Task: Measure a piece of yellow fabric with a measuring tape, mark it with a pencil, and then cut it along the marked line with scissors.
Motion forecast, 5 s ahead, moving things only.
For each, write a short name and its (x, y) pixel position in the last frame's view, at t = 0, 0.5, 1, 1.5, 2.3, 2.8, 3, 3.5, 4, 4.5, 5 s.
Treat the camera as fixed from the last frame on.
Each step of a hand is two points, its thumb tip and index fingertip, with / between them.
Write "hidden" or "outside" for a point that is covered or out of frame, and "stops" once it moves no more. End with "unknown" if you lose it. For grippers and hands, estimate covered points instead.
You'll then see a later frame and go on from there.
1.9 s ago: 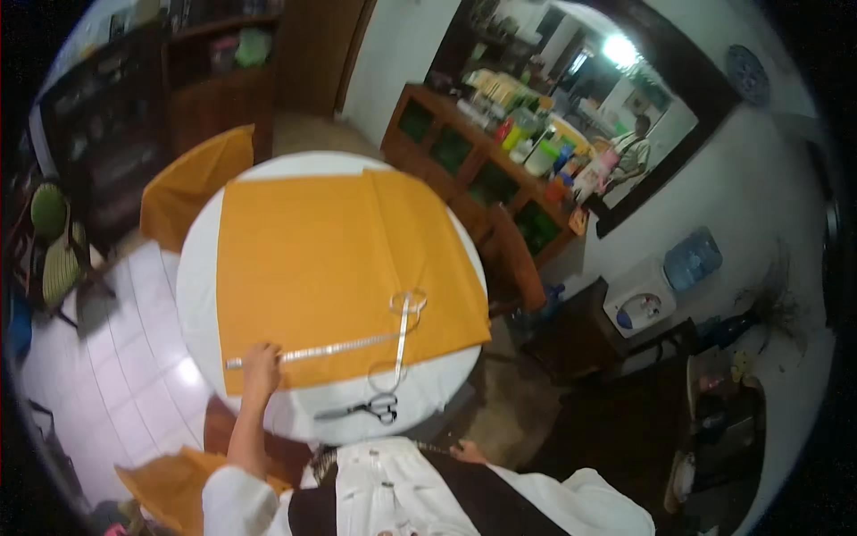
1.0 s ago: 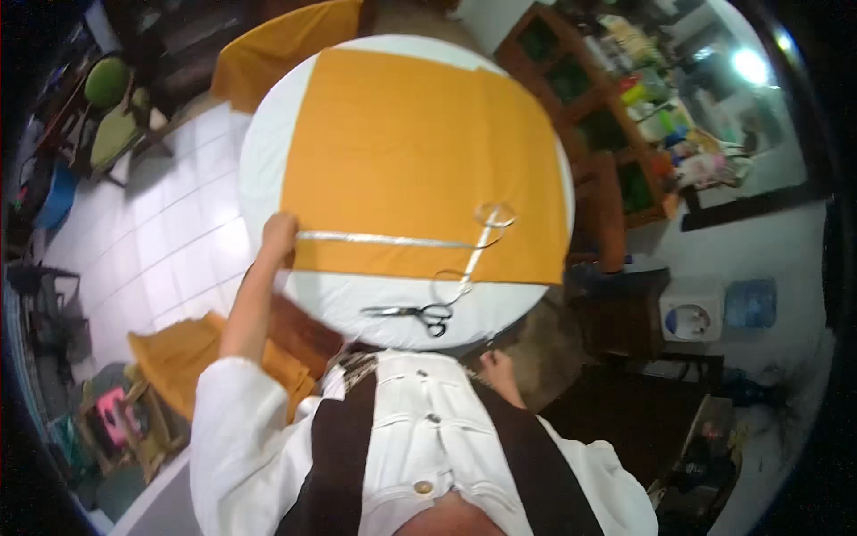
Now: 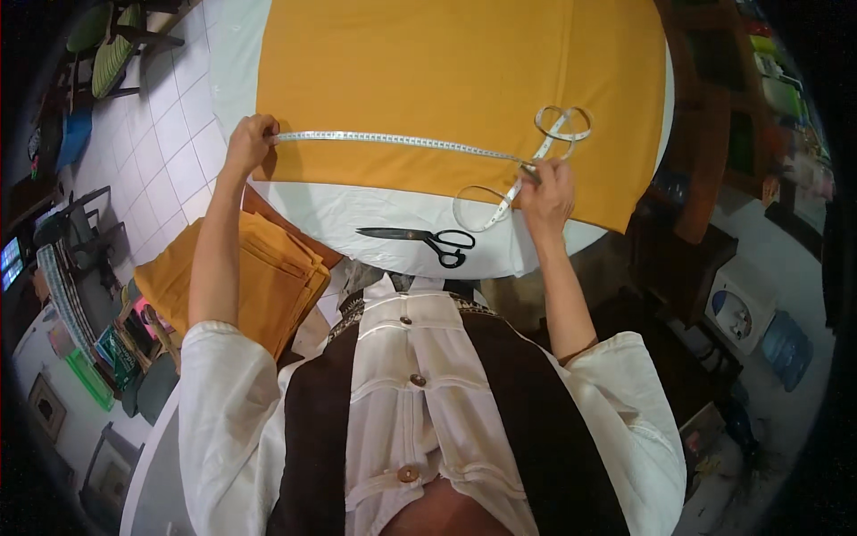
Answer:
white measuring tape: (431, 142) (444, 147) (422, 146) (394, 143) (395, 147) (398, 150) (400, 153) (432, 159) (430, 156) (432, 154) (415, 150)
green pencil: (530, 172) (537, 204) (566, 160) (511, 160) (536, 166) (540, 167) (538, 170) (547, 167) (537, 164) (541, 160) (548, 167)
left hand: (268, 141)/(271, 137) (267, 143)/(270, 138) (268, 144)/(268, 140) (276, 144)/(260, 142) (273, 145)/(266, 143) (268, 144)/(262, 145) (266, 145)/(260, 145) (259, 149)/(254, 150) (250, 147)/(246, 149) (249, 147)/(245, 147) (262, 147)/(256, 147)
right hand: (517, 183)/(526, 170) (533, 213)/(533, 198) (561, 167)/(562, 157) (509, 166)/(510, 159) (520, 172)/(531, 171) (524, 175)/(535, 174) (530, 177)/(538, 173) (530, 174)/(544, 180) (522, 168)/(541, 178) (521, 166)/(538, 173) (529, 171)/(544, 176)

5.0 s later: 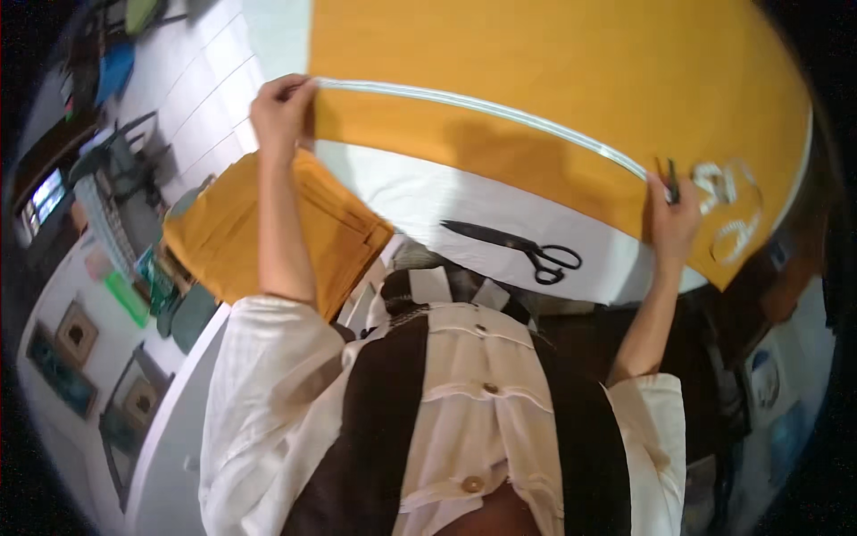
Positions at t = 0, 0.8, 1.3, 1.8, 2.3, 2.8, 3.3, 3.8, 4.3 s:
white measuring tape: (522, 117) (510, 113) (529, 123) (529, 121) (506, 118) (520, 120) (534, 124) stops
green pencil: (672, 181) (679, 178) (669, 175) (661, 170) (650, 179) (651, 169) stops
left hand: (311, 84)/(303, 83) (315, 84)/(305, 85) (307, 84)/(306, 70) (302, 85)/(302, 72) (306, 89)/(309, 62) (297, 87)/(301, 60) (307, 87)/(307, 67) (599, 202)/(613, 170) (602, 208)/(611, 163)
right hand: (650, 178)/(663, 188) (654, 176)/(666, 190) (645, 176)/(659, 192) (642, 171)/(657, 183) (641, 172)/(648, 162) stops

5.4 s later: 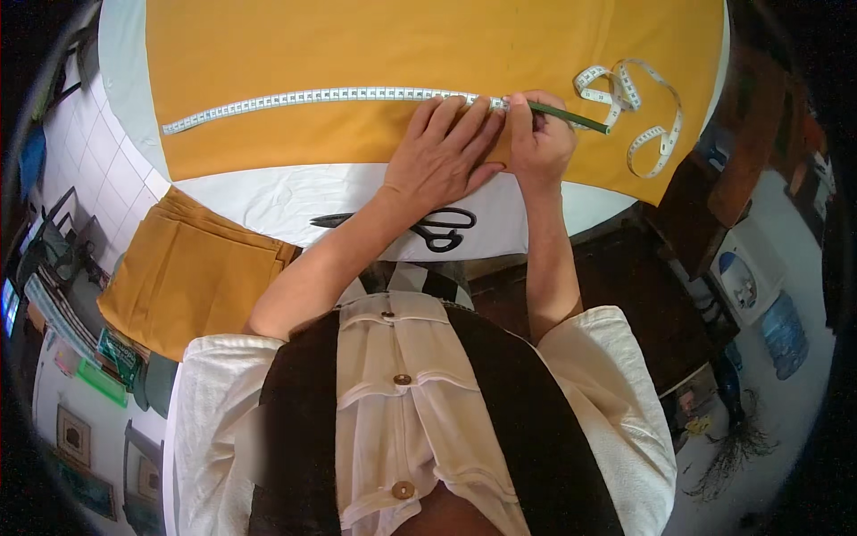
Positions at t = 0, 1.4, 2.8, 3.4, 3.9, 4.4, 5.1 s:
white measuring tape: (386, 92) (392, 91) (368, 91) (367, 90) (368, 88) (359, 88) (388, 91)
green pencil: (556, 113) (577, 107) (557, 134) (544, 132) (579, 131) (536, 138) (542, 127)
left hand: (500, 162)/(494, 113) (482, 134)/(489, 106) (497, 96)/(496, 94) (494, 96)/(492, 95) (489, 92)/(494, 94) (458, 104)/(463, 99) (198, 118)/(200, 112)
right hand: (514, 100)/(518, 102) (540, 93)/(538, 90) (521, 115)/(521, 115) (510, 110)/(513, 119) (536, 115)/(531, 120) (522, 111)/(528, 102) (530, 113)/(537, 102)

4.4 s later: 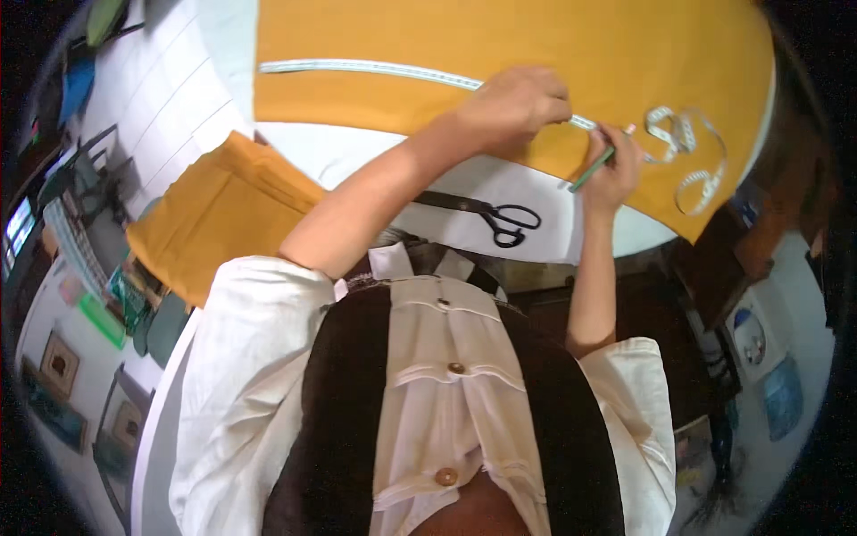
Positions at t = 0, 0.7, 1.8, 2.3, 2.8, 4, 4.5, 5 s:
white measuring tape: (453, 80) (481, 89) (456, 117) (452, 116) (454, 119) (473, 126) (459, 121) (447, 115)
green pencil: (601, 159) (606, 151) (600, 177) (602, 177) hidden (591, 176) (582, 180) (591, 181)
left hand: (544, 114)/(547, 112) (285, 71)/(288, 65) (282, 104)/(265, 96) (280, 105)/(268, 104) (273, 105)/(266, 104) (260, 105)/(258, 105) (262, 108)/(256, 107) (275, 103)/(264, 107)
right hand: (592, 134)/(600, 126) (597, 137)/(605, 129) (588, 158)/(595, 152) (588, 159)/(595, 151) unknown

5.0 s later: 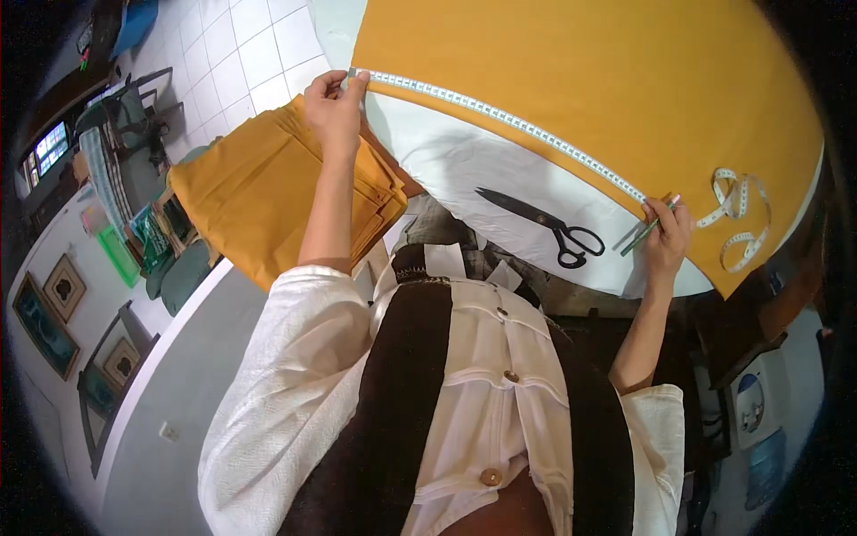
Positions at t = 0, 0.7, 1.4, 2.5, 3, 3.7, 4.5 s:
white measuring tape: (536, 131) (537, 132) (527, 128) (531, 132) (553, 147) (565, 153) (556, 149)
green pencil: (651, 226) (655, 228) (664, 229) (665, 236) (650, 230) (641, 221) (640, 221)
left hand: (361, 76)/(347, 77) (364, 76)/(350, 76) (368, 79)/(353, 79) (367, 80)/(352, 78) (356, 76)/(343, 76) (374, 85)/(376, 74) (605, 205)/(631, 195)

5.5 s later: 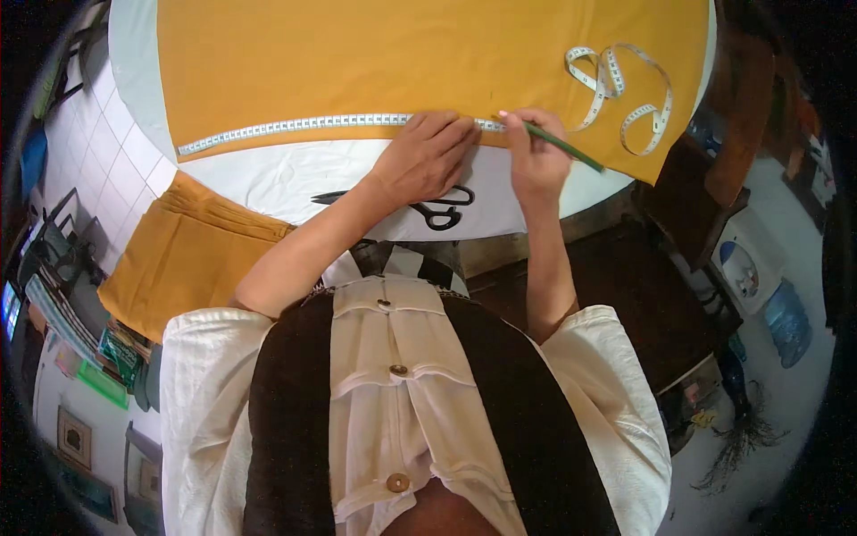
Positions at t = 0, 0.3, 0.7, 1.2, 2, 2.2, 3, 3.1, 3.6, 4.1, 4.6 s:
green pencil: (552, 139) (540, 123) (537, 131) (530, 133) (547, 131) (540, 132) (555, 142) (547, 149) (528, 154) (522, 156) (548, 203)
right hand: (515, 120)/(514, 116) (499, 117)/(500, 119) (498, 117)/(501, 123) (493, 119)/(498, 125) (511, 114)/(505, 117) (503, 116)/(504, 118) (512, 122)/(510, 123) (508, 130)/(508, 130) (491, 134)/(493, 139) (488, 134)/(491, 139) (504, 180)/(504, 180)

